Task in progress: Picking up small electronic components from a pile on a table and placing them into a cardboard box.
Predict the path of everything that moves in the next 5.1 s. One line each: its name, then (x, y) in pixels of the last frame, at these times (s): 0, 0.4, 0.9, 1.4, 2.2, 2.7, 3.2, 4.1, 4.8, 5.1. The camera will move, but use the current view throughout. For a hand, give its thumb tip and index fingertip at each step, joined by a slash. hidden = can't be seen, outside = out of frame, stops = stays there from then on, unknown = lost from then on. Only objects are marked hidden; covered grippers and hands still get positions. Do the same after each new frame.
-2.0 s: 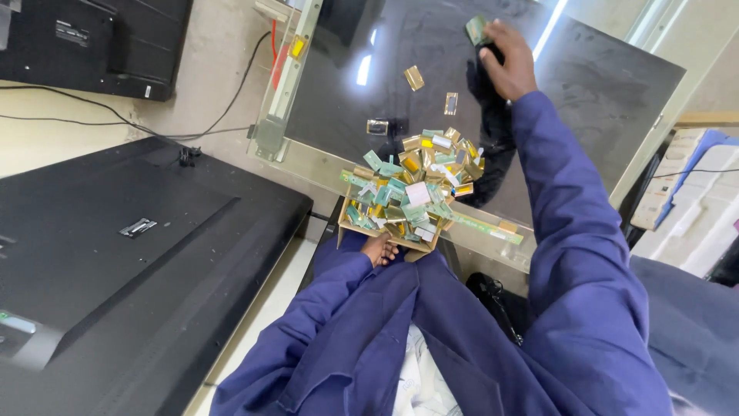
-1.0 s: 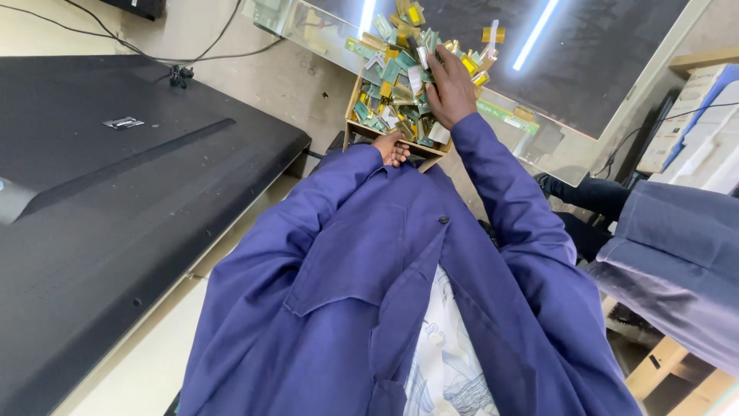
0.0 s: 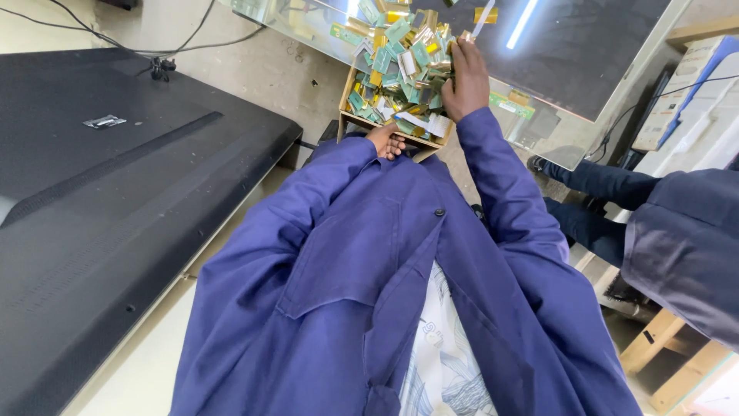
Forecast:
pile of green and gold electronic components: (409, 49) (411, 52) (408, 47) (407, 39) (407, 39) (407, 39) (393, 21) (398, 30) stops
green and gold flex connector: hidden hidden hidden hidden hidden hidden hidden (415, 37) (453, 7) (396, 87)
right hand: (453, 81)/(454, 42) (426, 105)/(425, 71) (424, 108)/(409, 80) (400, 121)/(379, 87) (401, 119)/(389, 104) (385, 118)/(368, 91) (409, 45)/outside (414, 39)/(419, 24) (433, 18)/(446, 11) (402, 87)/(406, 81)

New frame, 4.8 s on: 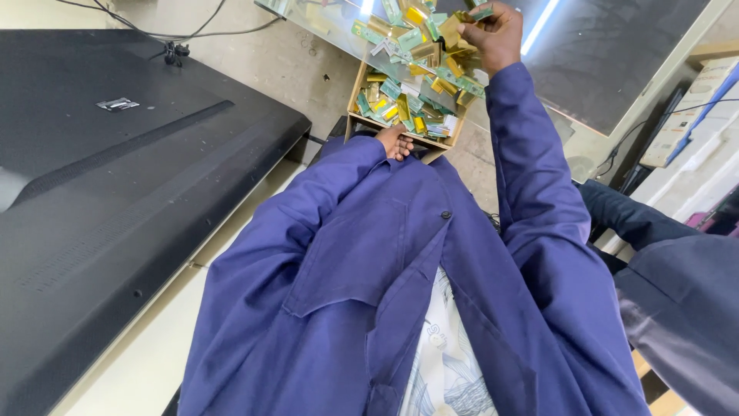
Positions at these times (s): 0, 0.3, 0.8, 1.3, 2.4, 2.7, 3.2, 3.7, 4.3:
pile of green and gold electronic components: (418, 37) (418, 37) (418, 37) (418, 37) (418, 37) (418, 37) (396, 14) (394, 18) (397, 24)
green and gold flex connector: (477, 14) (413, 91) hidden hidden hidden hidden hidden hidden hidden
gold flex connector: hidden hidden (464, 55) (456, 64) (426, 98) hidden hidden hidden hidden
right hand: (455, 24)/(469, 18) (419, 92)/(423, 86) (459, 68)/(480, 42) (450, 69)/(466, 61) (427, 103)/(435, 95) (450, 35)/(479, 14) (398, 38)/outside (405, 36)/outside (413, 26)/(428, 19)

